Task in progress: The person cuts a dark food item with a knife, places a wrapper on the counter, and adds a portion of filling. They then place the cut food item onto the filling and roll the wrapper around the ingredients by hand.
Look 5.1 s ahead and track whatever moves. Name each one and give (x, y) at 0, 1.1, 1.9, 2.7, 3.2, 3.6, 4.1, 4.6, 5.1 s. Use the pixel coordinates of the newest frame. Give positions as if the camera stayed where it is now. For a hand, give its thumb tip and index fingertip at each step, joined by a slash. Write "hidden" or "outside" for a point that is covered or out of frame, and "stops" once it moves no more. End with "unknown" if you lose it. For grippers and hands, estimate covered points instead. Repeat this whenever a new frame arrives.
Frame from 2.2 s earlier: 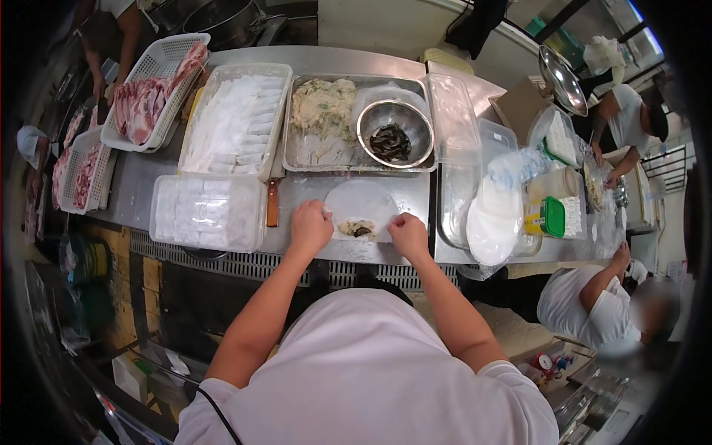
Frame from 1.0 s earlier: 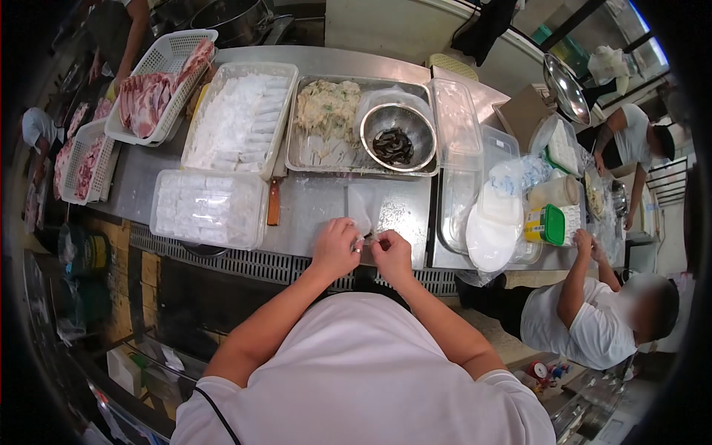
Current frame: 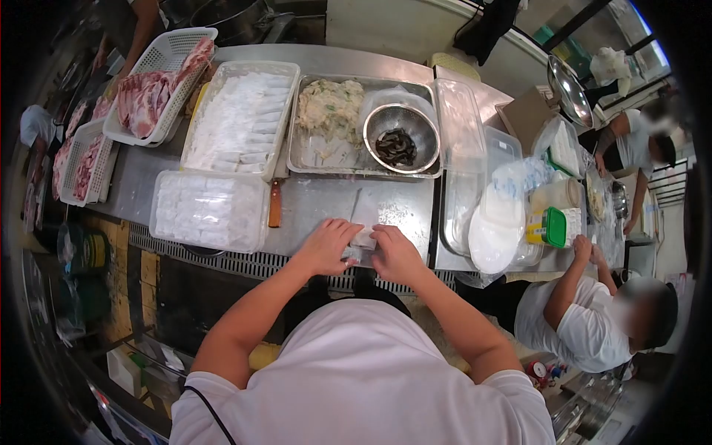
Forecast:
left hand: (351, 259)/(362, 228) (361, 241)/(365, 233) (363, 238)/(371, 224) (361, 239)/(366, 223) (359, 240)/(365, 224) (358, 241)/(365, 223) (362, 240)/(368, 224) (363, 237)/(368, 225) (363, 229)/(368, 216)
right hand: (377, 257)/(374, 236) (374, 253)/(373, 242) (376, 238)/(377, 225) (332, 189)/(340, 168) (298, 181)/(298, 165) (295, 178)/(291, 167) (394, 224)/(371, 198) (406, 237)/(393, 217) (378, 230)/(379, 218)

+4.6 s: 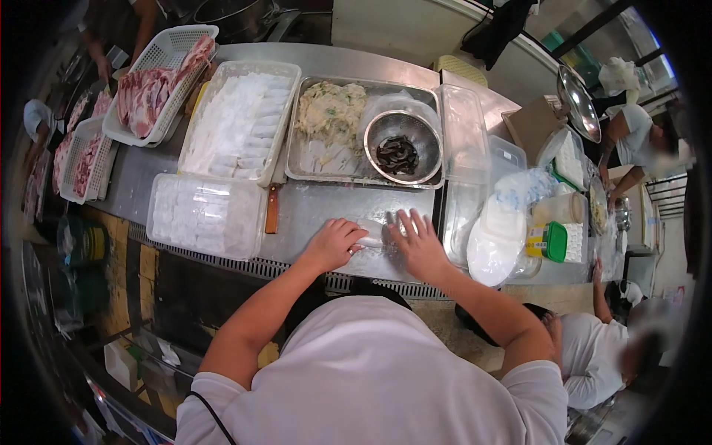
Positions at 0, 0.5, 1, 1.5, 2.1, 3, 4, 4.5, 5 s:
rice paper spring roll with filling: (367, 238) (365, 232) (366, 220) (329, 189) (228, 147) hidden hidden hidden hidden
left hand: (360, 248)/(366, 235) (360, 239)/(365, 227) (359, 225)/(365, 206) (336, 242)/(331, 221) (332, 242)/(326, 221) (337, 244)/(338, 229) (368, 257)/(375, 245) (374, 259)/(380, 246) (433, 278)/(450, 264)
right hand: (404, 249)/(390, 228) (375, 241)/(376, 229) (373, 233)/(375, 212) (333, 201)/(335, 178) (223, 147)/(223, 143) (347, 230)/(352, 227) (488, 266)/(488, 267) (479, 274)/(482, 273) (473, 266)/(480, 270)

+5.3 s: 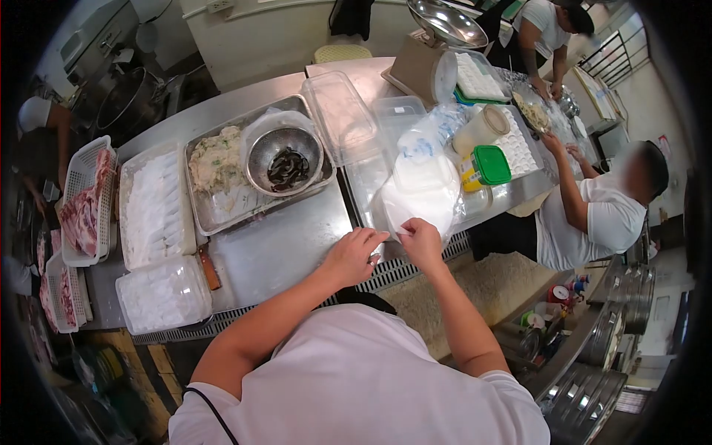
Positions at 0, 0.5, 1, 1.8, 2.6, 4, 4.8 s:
round rice paper wrapper: (419, 202) (412, 205) (401, 208) (290, 236) (262, 246) (252, 249) (252, 249)
stack of round white wrappers: (425, 191) (421, 193) (416, 196) (373, 199) stops
left hand: (373, 258)/(385, 235) (371, 251)/(387, 229) (369, 247)/(376, 231) (270, 269)/(274, 259) (258, 277)/(249, 278) (249, 282)/(247, 278) (248, 281)/(246, 278)
right hand: (400, 232)/(404, 229) (394, 231)/(402, 229) (391, 240)/(392, 236) (305, 271)/(297, 263) (287, 262)/(285, 248) (221, 196)/(219, 196) (216, 198)/(210, 196)

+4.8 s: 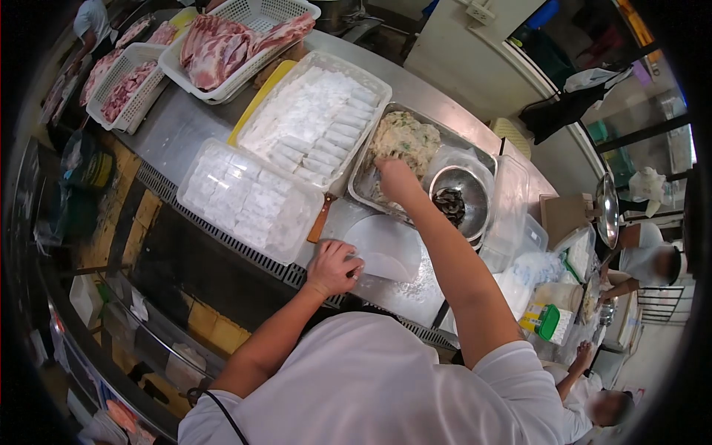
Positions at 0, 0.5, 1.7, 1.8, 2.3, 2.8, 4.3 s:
portion of minced filling: (379, 162) (374, 182) (361, 188) (368, 189) (364, 261) (369, 264) (380, 266)
right hand: (385, 175)/(379, 166) (386, 188)/(375, 182) (363, 190)/(363, 189) (373, 192)/(367, 193) (374, 271)/(370, 263) (382, 271)/(377, 268) (382, 175)/(376, 167)

